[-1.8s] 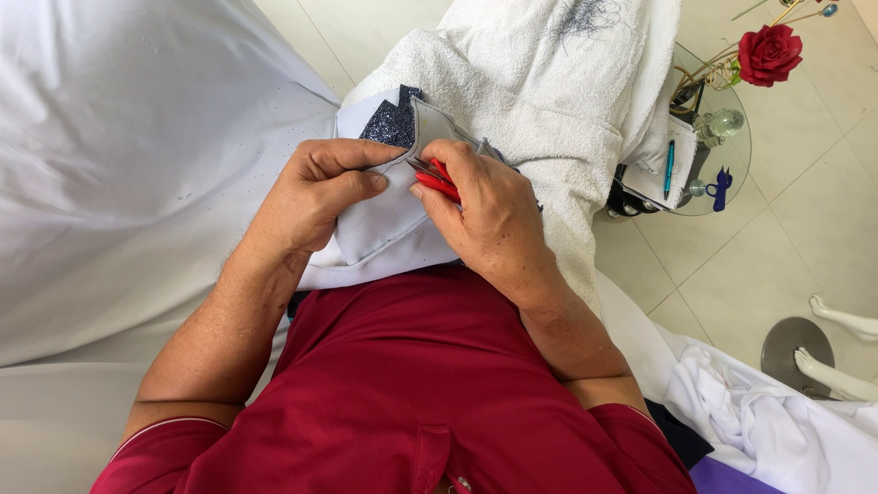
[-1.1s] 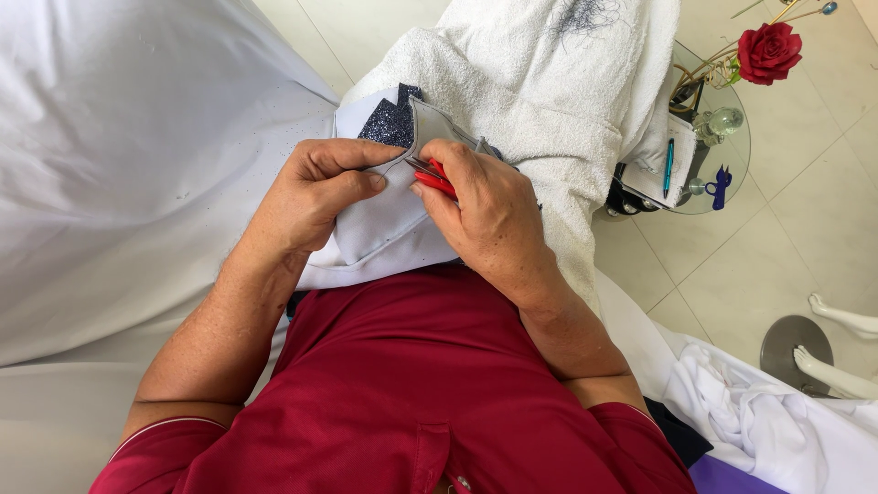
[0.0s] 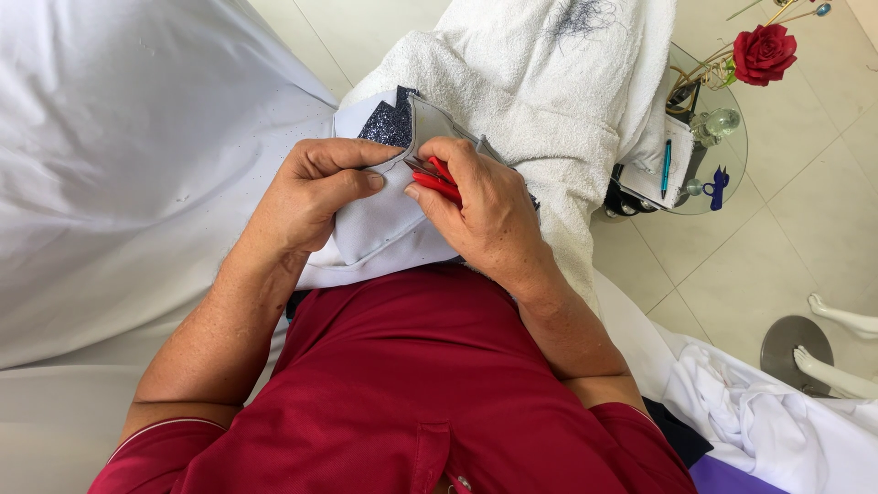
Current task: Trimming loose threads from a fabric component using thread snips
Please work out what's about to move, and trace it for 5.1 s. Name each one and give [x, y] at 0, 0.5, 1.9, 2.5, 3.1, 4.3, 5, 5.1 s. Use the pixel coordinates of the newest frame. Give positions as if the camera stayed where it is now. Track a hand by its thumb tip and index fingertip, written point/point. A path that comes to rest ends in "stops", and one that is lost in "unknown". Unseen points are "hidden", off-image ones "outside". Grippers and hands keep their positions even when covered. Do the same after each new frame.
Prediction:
left hand: [379, 182]/[396, 151] [384, 187]/[401, 157] [401, 175]/[407, 156] [401, 173]/[407, 154] [397, 174]/[404, 152] [400, 179]/[406, 158] [405, 178]/[414, 161] [403, 180]/[412, 163]

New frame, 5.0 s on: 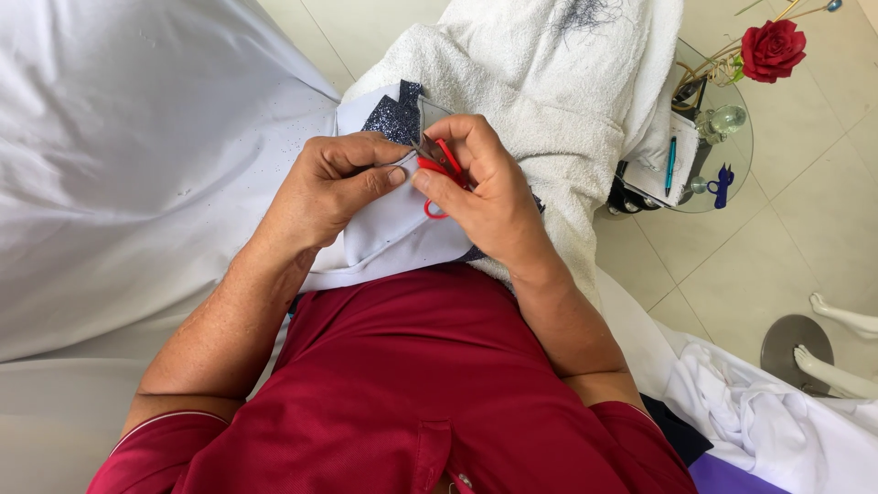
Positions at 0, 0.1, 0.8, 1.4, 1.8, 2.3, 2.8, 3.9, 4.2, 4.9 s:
red thread snips: [440, 169] [441, 171] [467, 155] [450, 204] [444, 171] [440, 169] [440, 169] [445, 172] [446, 170] [467, 160]
left hand: [410, 172]/[420, 155] [408, 174]/[418, 156] [399, 172]/[413, 148] [388, 168]/[402, 144] [389, 170]/[403, 143] [392, 171]/[406, 142] [390, 172]/[404, 144] [392, 175]/[406, 148] [393, 175]/[405, 149] [394, 178]/[416, 158]
right hand: [419, 177]/[427, 140] [416, 189]/[426, 148] [444, 164]/[458, 120] [419, 210]/[418, 175] [421, 170]/[427, 144] [422, 168]/[428, 146] [423, 168]/[429, 147] [424, 170]/[429, 147] [427, 171]/[433, 139] [446, 163]/[451, 125]

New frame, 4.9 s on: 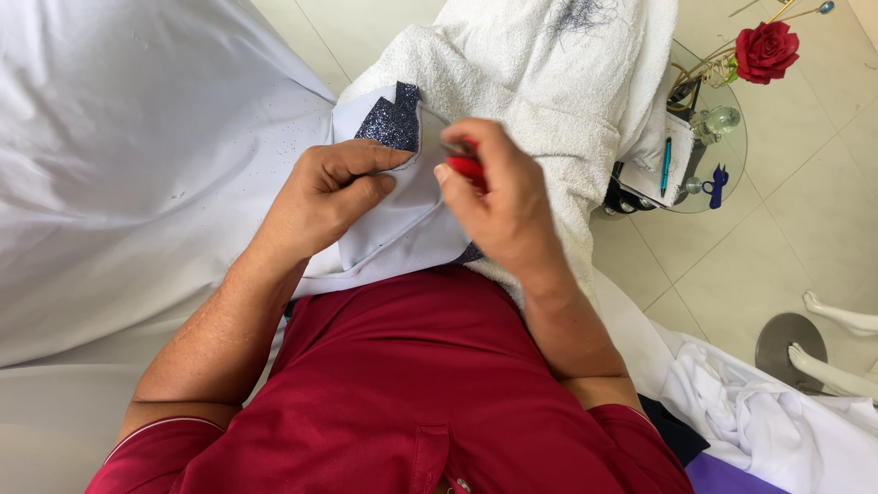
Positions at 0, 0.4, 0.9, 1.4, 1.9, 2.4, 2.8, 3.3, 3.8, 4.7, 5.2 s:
red thread snips: [464, 165] [448, 147] [482, 103] [484, 109] [486, 115] [475, 165] [438, 164] stops
pale fabric piece with glittery navy trim: [403, 207] [422, 210] [417, 202] [425, 197] [424, 199] [400, 199] [400, 204] stops
left hand: [391, 182]/[412, 163] [384, 192]/[432, 176] [390, 173]/[417, 159] [374, 162]/[396, 155] [406, 173]/[416, 157] [409, 159]/[413, 138] [413, 159]/[418, 142] [413, 161]/[419, 141] [413, 160]/[422, 141] stops
right hand: [442, 167]/[447, 130] [430, 153]/[401, 145] [461, 119]/[463, 130] [615, 19]/[624, 19] [454, 132]/[435, 101] [449, 170]/[461, 125] [425, 166]/[422, 133] [425, 169]/[422, 135] [422, 170]/[418, 135] [421, 172]/[415, 130] [419, 173]/[411, 127]

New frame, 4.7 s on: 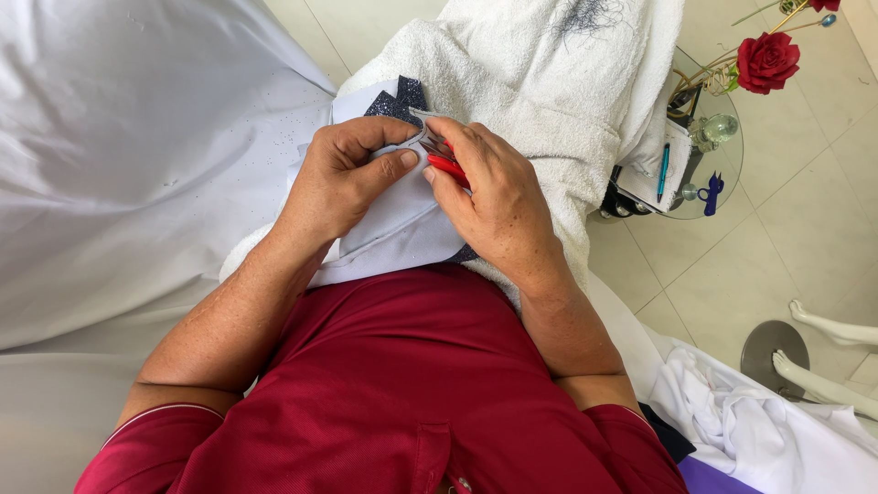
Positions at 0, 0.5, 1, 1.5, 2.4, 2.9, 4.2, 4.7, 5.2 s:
red thread snips: [444, 162] [445, 162] [466, 151] [449, 164] stops
right hand: [426, 164]/[423, 120] [425, 164]/[420, 117] [443, 159]/[442, 101] [434, 166]/[433, 125] stops

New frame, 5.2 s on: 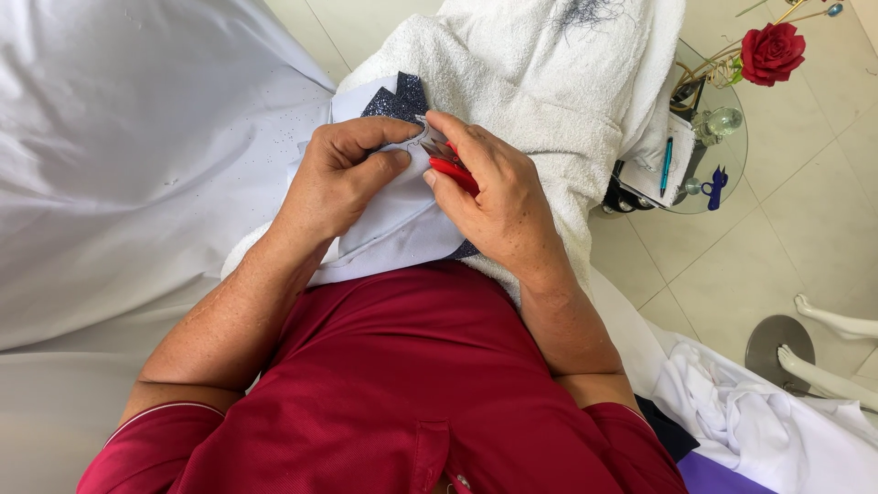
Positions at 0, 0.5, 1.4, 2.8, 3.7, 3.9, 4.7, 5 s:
left hand: [404, 154]/[424, 128] [402, 154]/[422, 129] [407, 155]/[428, 132] [410, 145]/[419, 132] [408, 144]/[423, 149] stops
right hand: [431, 171]/[428, 114] [431, 170]/[428, 111] [426, 164]/[421, 104] [430, 168]/[439, 129] [428, 169]/[425, 129] [429, 171]/[428, 134] stops

